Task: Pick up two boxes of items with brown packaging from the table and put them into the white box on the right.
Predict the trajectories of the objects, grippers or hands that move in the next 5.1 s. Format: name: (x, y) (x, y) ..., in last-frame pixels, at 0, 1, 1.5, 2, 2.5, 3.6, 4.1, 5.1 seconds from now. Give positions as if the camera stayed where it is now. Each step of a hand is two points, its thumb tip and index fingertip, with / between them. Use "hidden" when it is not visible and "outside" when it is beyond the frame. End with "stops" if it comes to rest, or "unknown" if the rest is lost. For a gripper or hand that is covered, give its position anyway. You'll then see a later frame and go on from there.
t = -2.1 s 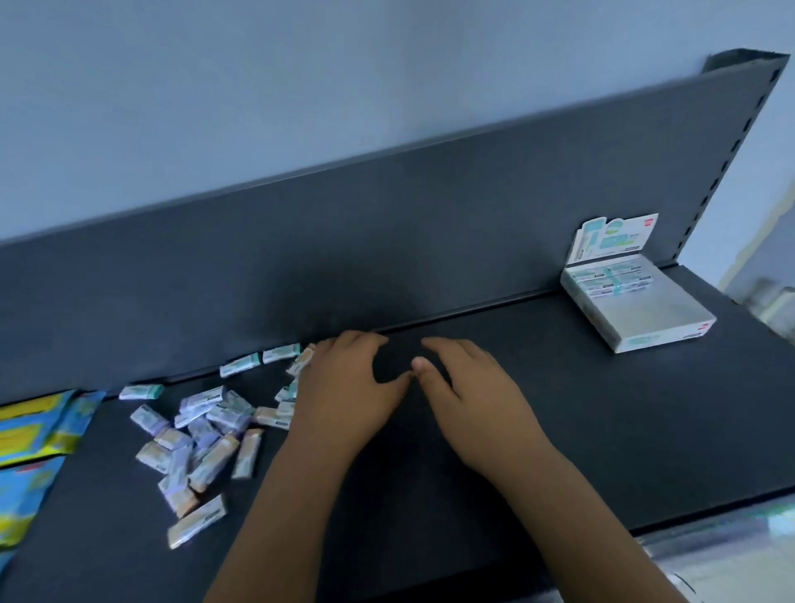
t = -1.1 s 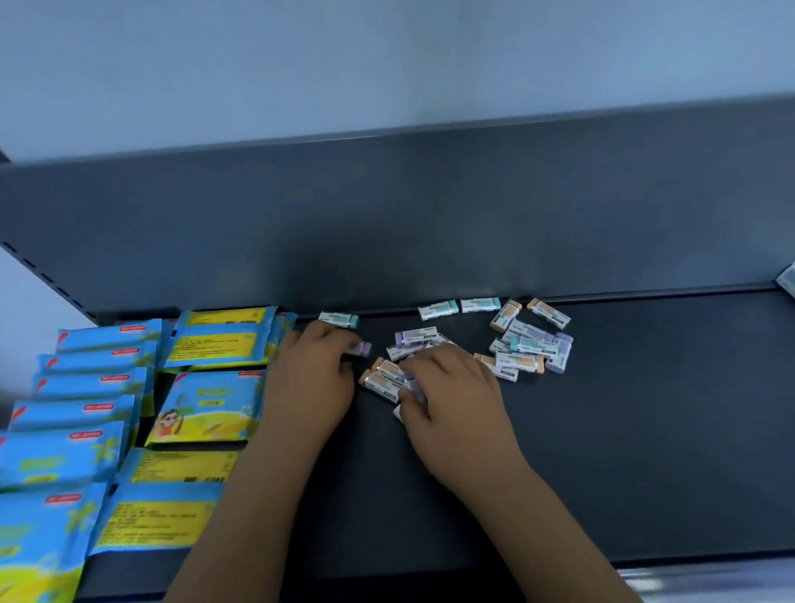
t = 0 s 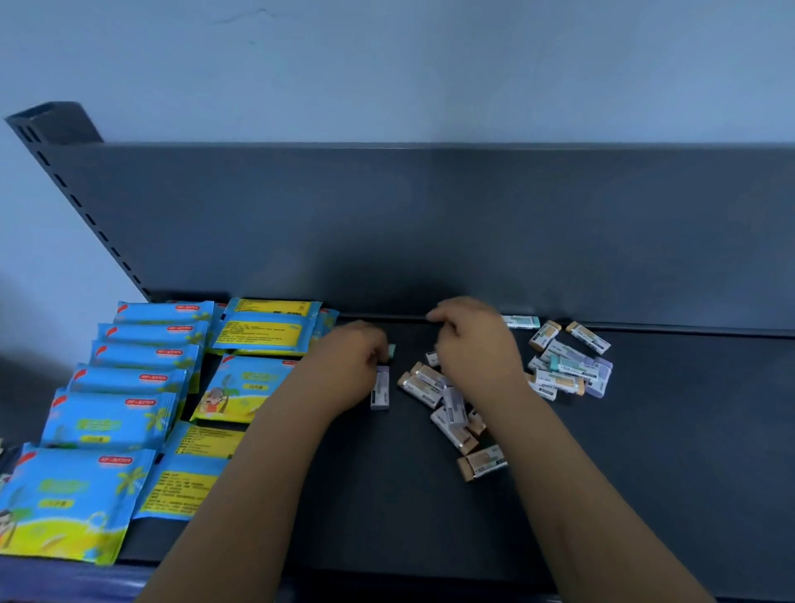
teal-ended small box: (389, 352) (384, 345) (385, 345) (441, 322) (626, 351) outside outside outside
teal-ended small box: (474, 324) (465, 327) (480, 341) (521, 327) (701, 360) outside outside outside
left hand: (365, 354)/(382, 358) (384, 347)/(387, 337) (387, 350)/(390, 336) (448, 331)/(447, 308) (643, 365)/(635, 342) outside outside outside
right hand: (455, 331)/(431, 316) (484, 340)/(487, 337) (505, 346)/(487, 331) (533, 337)/(520, 315) (721, 376)/(708, 347) outside outside outside

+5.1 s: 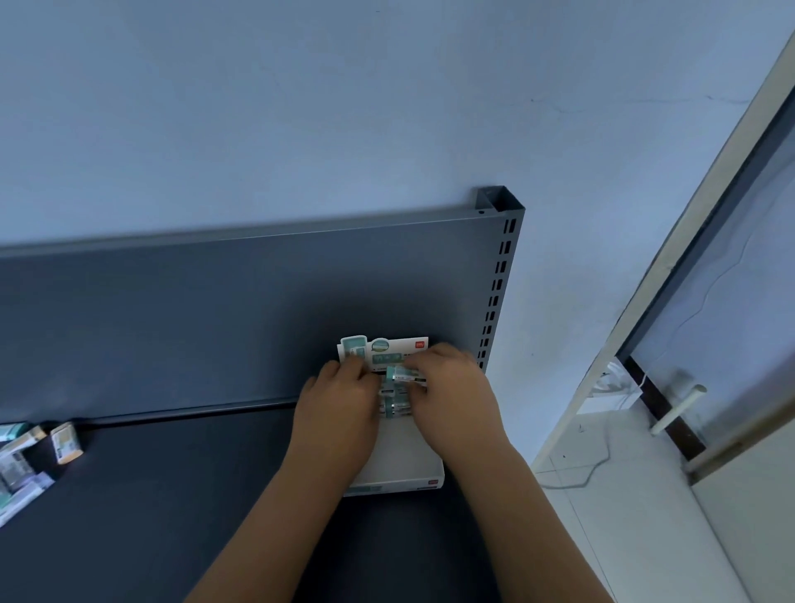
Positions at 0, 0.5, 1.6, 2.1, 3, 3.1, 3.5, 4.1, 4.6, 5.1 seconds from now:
teal-ended small box: (383, 388) (378, 386) (378, 384) (370, 386) (364, 386) stops
teal-ended small box: (11, 431) (11, 431) (11, 431) (11, 431) (11, 431) (11, 431) (11, 431) (11, 431) (19, 429) outside
left hand: (364, 404)/(367, 393) (349, 408)/(358, 400) (363, 404)/(359, 407) (358, 416)/(355, 394) (149, 510)/(161, 459) (139, 509)/(146, 468) (96, 524)/(85, 500) outside outside outside
right hand: (420, 382)/(404, 364) (417, 398)/(408, 380) (417, 401)/(415, 398) (386, 413)/(390, 404) (151, 507)/(195, 471) (141, 510)/(191, 469) (105, 523)/(158, 477) outside outside outside

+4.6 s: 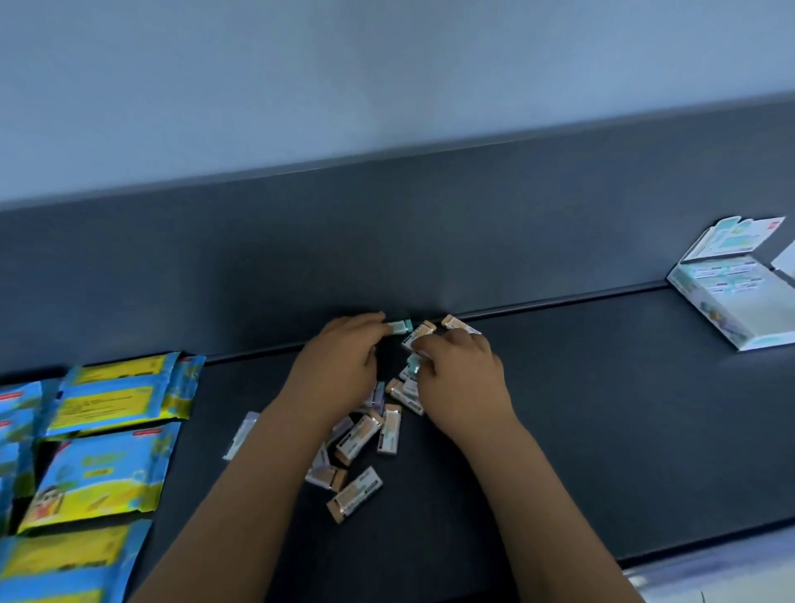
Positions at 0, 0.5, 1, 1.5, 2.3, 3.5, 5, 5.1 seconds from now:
teal-ended small box: (397, 327) (376, 347) (371, 350) (401, 347) (587, 352) (729, 286) (728, 273) (728, 274)
teal-ended small box: (416, 363) (429, 362) (435, 364) (455, 353) (635, 341) (760, 269) (742, 273) (740, 274)
left hand: (363, 352)/(390, 330) (345, 361)/(361, 342) (368, 352)/(365, 341) (400, 356)/(397, 335) (596, 364)/(592, 337) (737, 293)/(736, 273) (717, 283)/(710, 283) (714, 283)/(709, 284)
right hand: (432, 363)/(416, 345) (427, 369)/(421, 363) (432, 377)/(432, 363) (459, 365)/(449, 340) (664, 348)/(651, 337) (781, 281)/(771, 269) (766, 284)/(762, 278) (764, 285)/(759, 280)

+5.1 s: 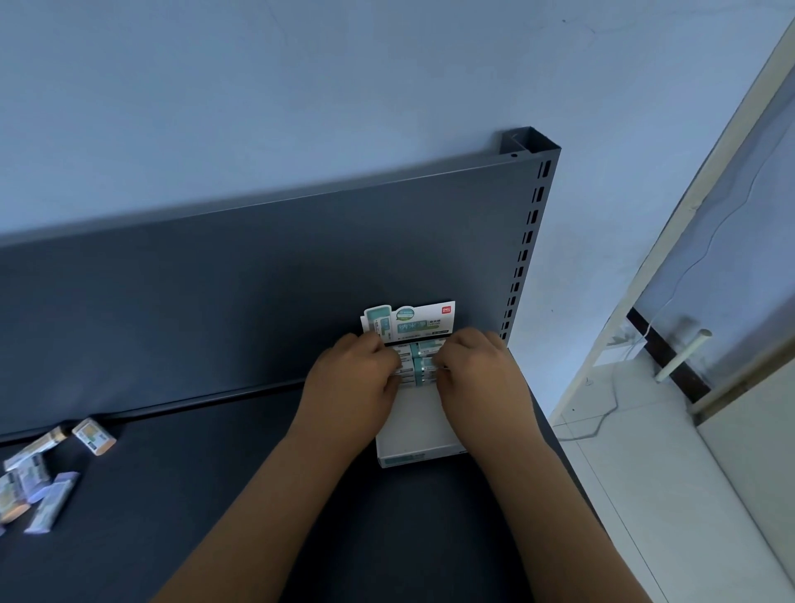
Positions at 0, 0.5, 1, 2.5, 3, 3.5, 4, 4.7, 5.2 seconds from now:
brown-ended small box: outside outside outside outside outside outside outside outside (122, 509)
brown-ended small box: outside outside outside outside outside outside outside outside (206, 452)
left hand: (390, 376)/(384, 377) (388, 377)/(383, 379) (386, 396)/(376, 376) outside outside outside outside outside (96, 535)/(113, 496)
right hand: (453, 376)/(444, 371) (444, 373)/(444, 370) (417, 372)/(422, 344) outside outside outside outside outside (191, 489)/(196, 462)

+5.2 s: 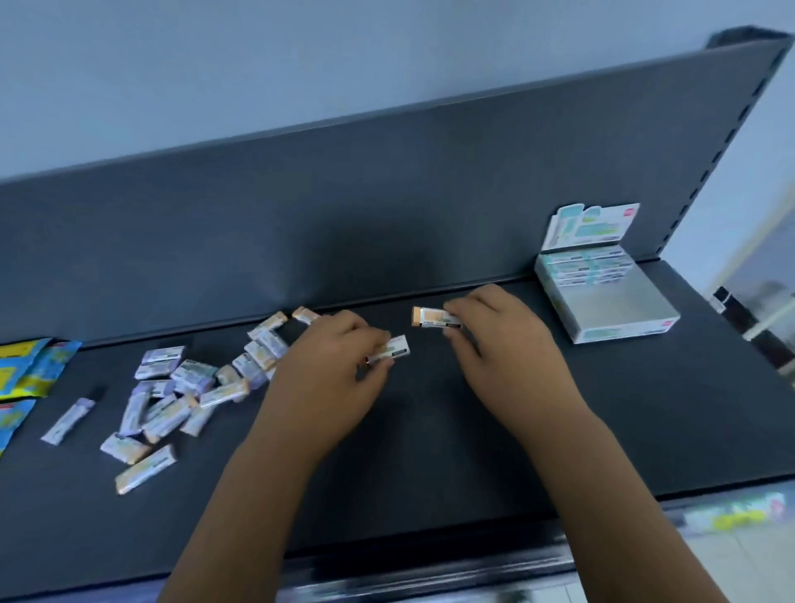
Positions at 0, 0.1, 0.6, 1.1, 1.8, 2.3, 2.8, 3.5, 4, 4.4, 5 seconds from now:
brown-ended small box: (389, 349) (431, 346) (568, 310) (593, 284) (590, 289) (589, 288) (593, 286) (596, 286) (592, 285) (586, 289) (586, 289)
brown-ended small box: (435, 318) (473, 314) (607, 295) (638, 282) (622, 284) (613, 286) (614, 284) (621, 282) (611, 286) (633, 281) (633, 281)
left hand: (382, 361)/(387, 336) (426, 358)/(431, 334) (561, 316)/(558, 307) (588, 287)/(580, 285) (576, 296)/(581, 295) (578, 292)/(582, 294) (577, 295)/(593, 290) (584, 294)/(597, 289) (580, 288)/(592, 294) (594, 265)/(587, 267) (511, 324)/(474, 318)
right hand: (456, 329)/(451, 313) (496, 325)/(488, 308) (625, 310)/(623, 298) (656, 294)/(650, 281) (637, 286)/(630, 277) (637, 284)/(627, 276) (627, 284)/(625, 296) (618, 280)/(610, 261) (634, 286)/(621, 286) (644, 269)/(638, 258) (539, 319)/(539, 291)

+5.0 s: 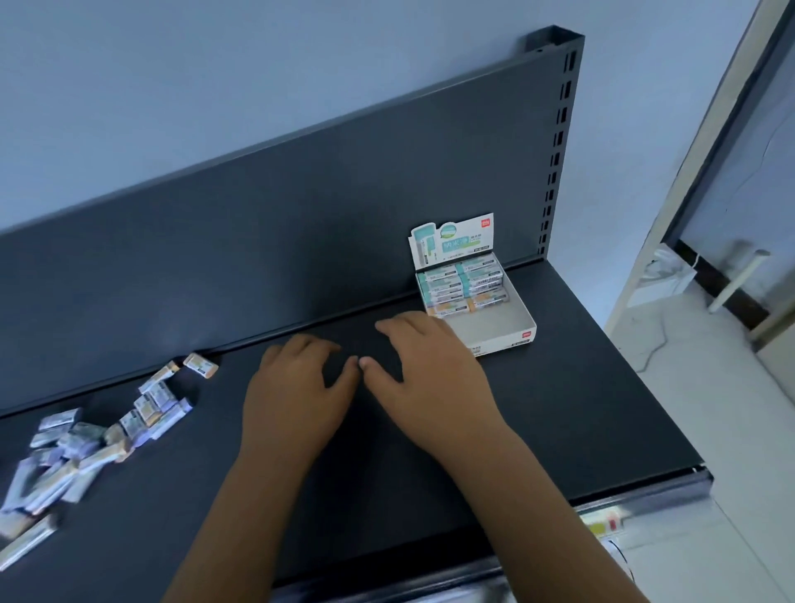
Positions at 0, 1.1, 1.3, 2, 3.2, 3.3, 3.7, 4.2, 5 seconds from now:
brown-ended small box: (51, 487) (51, 487) (51, 487) (51, 487) (54, 487) (56, 485) (45, 477) (49, 463) (62, 456)
left hand: (353, 361)/(338, 352) outside outside outside outside outside outside outside outside
right hand: (366, 357)/(381, 323) outside/(2, 472) (2, 486)/(20, 461) (51, 454)/(49, 429) (55, 468)/(56, 447) (56, 466)/(58, 446) (32, 474)/(41, 456) (20, 475)/(33, 447) (39, 469)/(46, 455)

